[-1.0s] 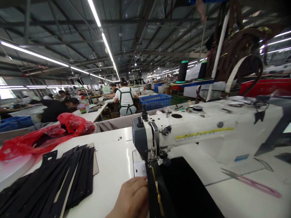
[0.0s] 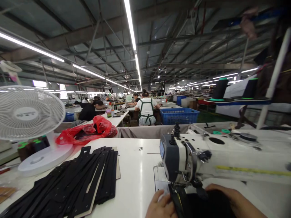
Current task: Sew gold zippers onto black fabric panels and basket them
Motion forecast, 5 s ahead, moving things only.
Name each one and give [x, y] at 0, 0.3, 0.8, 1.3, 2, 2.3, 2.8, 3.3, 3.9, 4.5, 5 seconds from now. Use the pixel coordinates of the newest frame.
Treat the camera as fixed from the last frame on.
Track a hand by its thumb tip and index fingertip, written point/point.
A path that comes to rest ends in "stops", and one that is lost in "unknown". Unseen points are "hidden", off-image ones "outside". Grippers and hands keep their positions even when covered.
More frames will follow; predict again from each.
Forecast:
black fabric panel with gold zipper: [207, 206] outside outside outside outside outside outside outside outside outside outside
left hand: [177, 208]/[177, 209] outside/[187, 212] outside/[184, 209] [171, 215]/[182, 212] [180, 216]/[188, 212] [180, 213]/[188, 210] [173, 205]/[182, 203] outside outside outside outside
right hand: [211, 199]/[204, 199] [220, 180]/[215, 196] [206, 193]/[199, 189] [193, 213]/[181, 194] [192, 211]/[181, 192] [192, 209]/[181, 193] [192, 209]/[181, 202] outside outside outside outside/[185, 217]

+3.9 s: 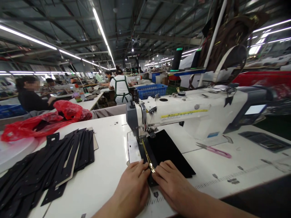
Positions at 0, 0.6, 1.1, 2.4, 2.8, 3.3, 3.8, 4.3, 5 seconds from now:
black fabric panel with gold zipper: [164, 154] [163, 152] [161, 150] [158, 142] [158, 143] [156, 144] [160, 141] [159, 141] [161, 139]
left hand: [146, 184]/[155, 172] [147, 172]/[151, 170] [144, 166]/[149, 165] [144, 151]/[147, 149] [140, 153]/[146, 148] [141, 152]/[147, 148] [141, 152]/[148, 150] [141, 153]/[145, 151] [142, 151]/[145, 151]
right hand: [158, 180]/[153, 179] [153, 175]/[146, 160] [150, 168]/[145, 155] [147, 149]/[141, 144] [148, 144]/[145, 146] [145, 145]/[148, 145] [147, 136]/[149, 139] [148, 160]/[144, 154] [149, 154]/[144, 152]

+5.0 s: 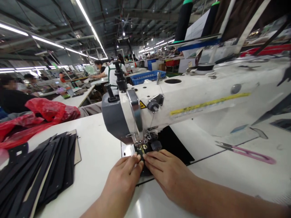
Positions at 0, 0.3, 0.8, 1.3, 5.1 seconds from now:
black fabric panel with gold zipper: [167, 144] [165, 142] [163, 145] [164, 141] [180, 180]
left hand: [140, 168]/[145, 165] [139, 163]/[144, 159] [140, 175]/[144, 170] [138, 162]/[142, 159] [143, 176]/[150, 174]
right hand: [151, 170]/[142, 165] [150, 164]/[141, 160] [149, 167]/[142, 162] [146, 158]/[140, 157] [163, 135]/[163, 134]

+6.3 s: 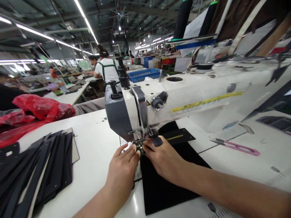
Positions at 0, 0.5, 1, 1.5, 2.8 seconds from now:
black fabric panel with gold zipper: [168, 170] [167, 164] [167, 162] [167, 160] outside
left hand: [137, 157]/[142, 154] [136, 151]/[140, 152] [135, 148]/[138, 151] [135, 152]/[140, 152] outside
right hand: [150, 153]/[142, 152] [149, 150]/[143, 151] [147, 148]/[142, 150] [147, 149]/[139, 151] [246, 207]/outside

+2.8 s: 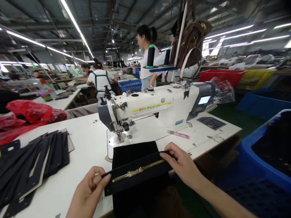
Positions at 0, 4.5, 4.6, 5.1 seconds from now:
black fabric panel with gold zipper: hidden [190, 202] [182, 210] [147, 187]
left hand: [111, 174]/[105, 179] [138, 175]/[135, 142] [141, 174]/[138, 151] [125, 166]/[122, 176]
right hand: [162, 153]/[166, 159] [176, 176]/[178, 181] [167, 178]/[168, 183] [170, 156]/[168, 157]

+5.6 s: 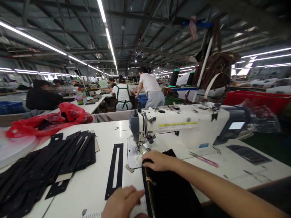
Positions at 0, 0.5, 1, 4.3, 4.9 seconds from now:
black fabric panel with gold zipper: [169, 188] [168, 179] [164, 184] [165, 179] [166, 181]
black slotted strip: [115, 170] [115, 170] [115, 170] [122, 178] [150, 175]
right hand: [145, 165]/[143, 165] [170, 152]/[175, 158] [162, 167]/[161, 152] [148, 169]/[141, 158] [152, 169]/[143, 159]

